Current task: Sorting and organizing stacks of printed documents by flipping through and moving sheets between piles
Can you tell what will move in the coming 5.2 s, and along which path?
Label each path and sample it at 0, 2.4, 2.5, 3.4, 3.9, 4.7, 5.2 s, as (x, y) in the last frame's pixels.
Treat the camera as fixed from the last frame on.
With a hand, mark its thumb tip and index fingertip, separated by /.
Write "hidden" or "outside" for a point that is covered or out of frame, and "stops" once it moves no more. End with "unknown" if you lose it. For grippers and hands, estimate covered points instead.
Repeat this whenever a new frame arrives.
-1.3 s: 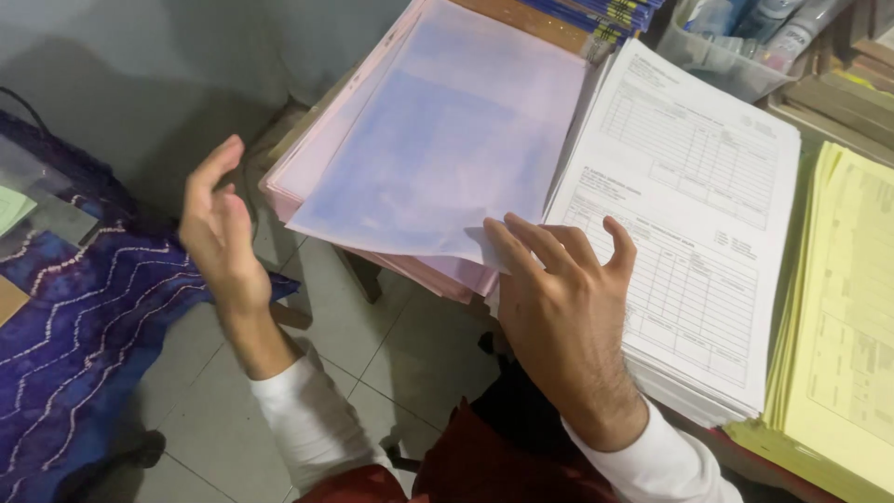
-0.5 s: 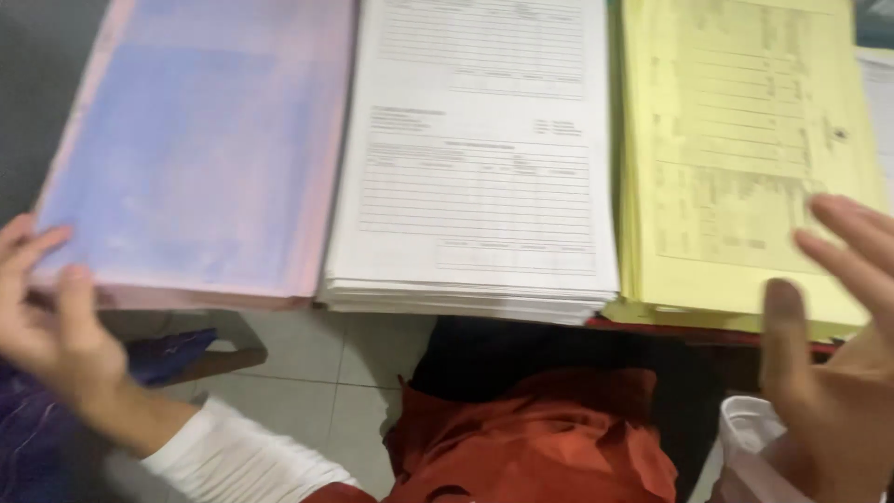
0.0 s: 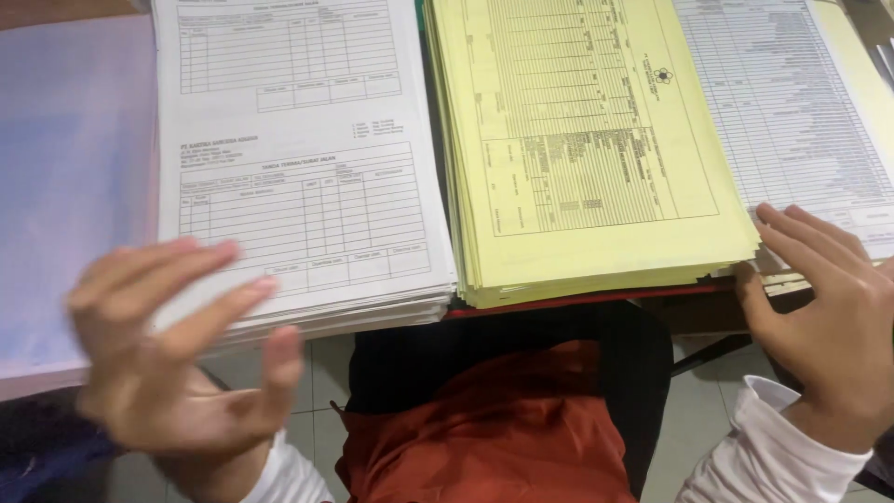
white checklist sheet: (785, 112) (452, 158) (344, 165) (195, 178) (231, 166) (231, 166) (222, 173)
yellow form with flower logo: (587, 105) (472, 40) (485, 79) (365, 76) (422, 91) (504, 50) (503, 51)
left hand: (280, 327)/(253, 299) (373, 299)/(369, 292) (322, 315)/(315, 297) (302, 254)/(295, 230) (497, 286)/(448, 212) (566, 225)/(540, 138) (386, 323)/(355, 236)

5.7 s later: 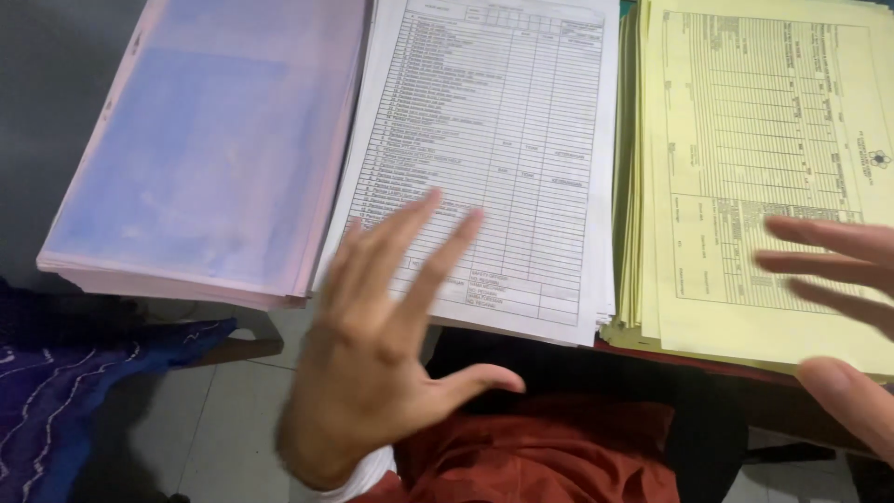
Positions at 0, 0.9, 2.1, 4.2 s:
white checklist sheet: (478, 156) (471, 160) (484, 180) (484, 180)
yellow form with flower logo: (782, 168) (782, 168) (723, 172) (766, 213)
left hand: (527, 381)/(471, 219) (386, 325)/(338, 243) (714, 451)/(746, 352) (758, 57)/(718, 40)
right hand: (799, 350)/(793, 223) (663, 238)/(589, 172) outside (876, 388)/(875, 385)

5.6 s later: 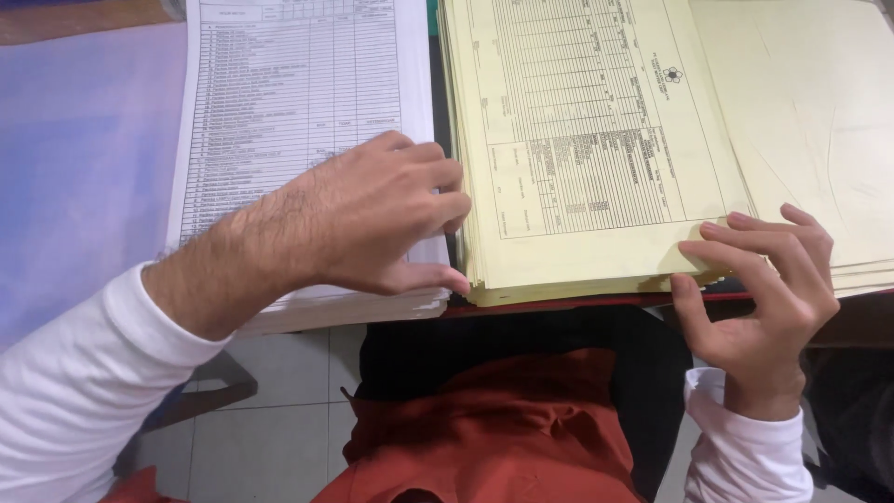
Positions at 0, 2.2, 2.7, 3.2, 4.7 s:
yellow form with black bar: (807, 126) (821, 119) (845, 139) (874, 163) (606, 79)
left hand: (467, 283)/(439, 223) (545, 284)/(580, 229) (550, 287)/(576, 234) (568, 301)/(550, 250) (655, 222)/(654, 202)
right hand: (676, 263)/(691, 252) (817, 232)/(841, 200) unknown

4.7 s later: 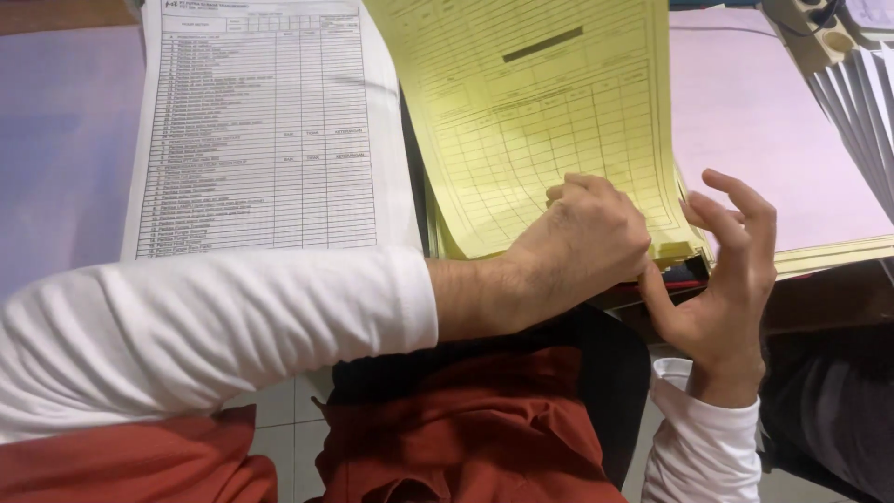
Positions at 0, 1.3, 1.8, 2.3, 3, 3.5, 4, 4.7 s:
yellow form with black bar: (552, 91) (551, 121) (556, 113) (563, 130) stops
right hand: (647, 252)/(694, 203) (625, 247)/(654, 215) (615, 246)/(653, 208) (618, 252)/(632, 237) (589, 265)/(587, 243) stops

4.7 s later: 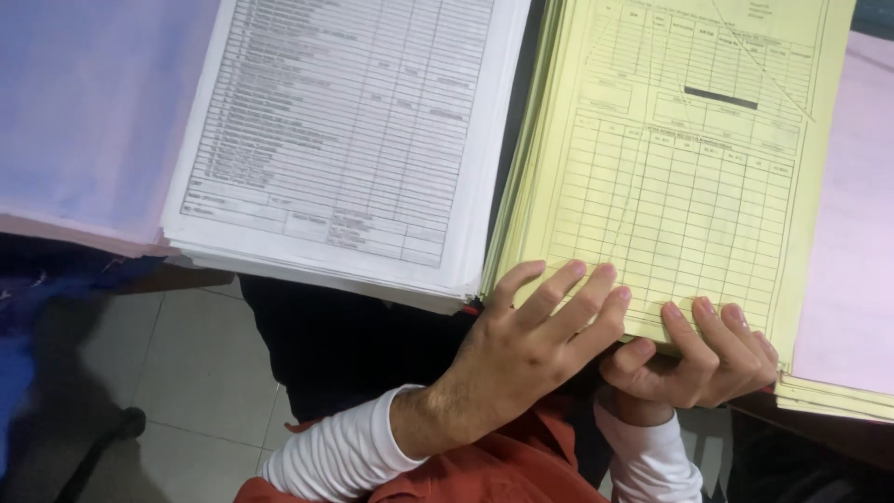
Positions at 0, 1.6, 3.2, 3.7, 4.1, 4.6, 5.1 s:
pink printed form: (855, 238) (855, 238) (855, 238) (855, 238) (778, 216) (615, 172) (543, 207)
left hand: (612, 313)/(621, 301) (573, 309)/(584, 314) (576, 339)/(604, 312) (598, 392)/(605, 312) (616, 402)/(613, 301) (488, 340)/(441, 199) (385, 293)/(378, 278)
right hand: (660, 342)/(669, 314) (598, 332)/(651, 307) unknown

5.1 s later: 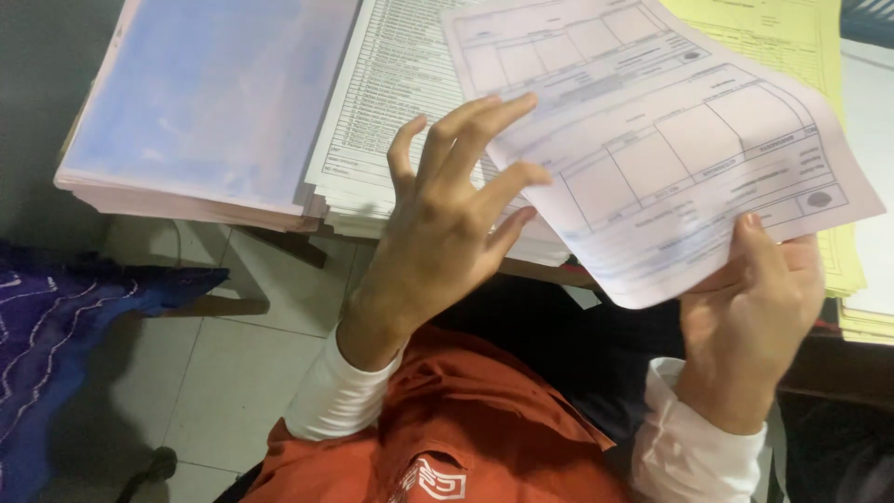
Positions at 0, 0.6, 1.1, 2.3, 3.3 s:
pink printed form: (657, 133) (285, 66) (152, 62) (134, 48) (185, 50)
left hand: (523, 210)/(535, 181) (139, 111)/(150, 87) (179, 99)/(184, 96) (121, 157)/(127, 165) (265, 196)/(293, 142)
right hand: (745, 219)/(789, 165) (527, 237)/(525, 191) (477, 235)/(470, 210) (478, 237)/(485, 207) (468, 234)/(478, 212)

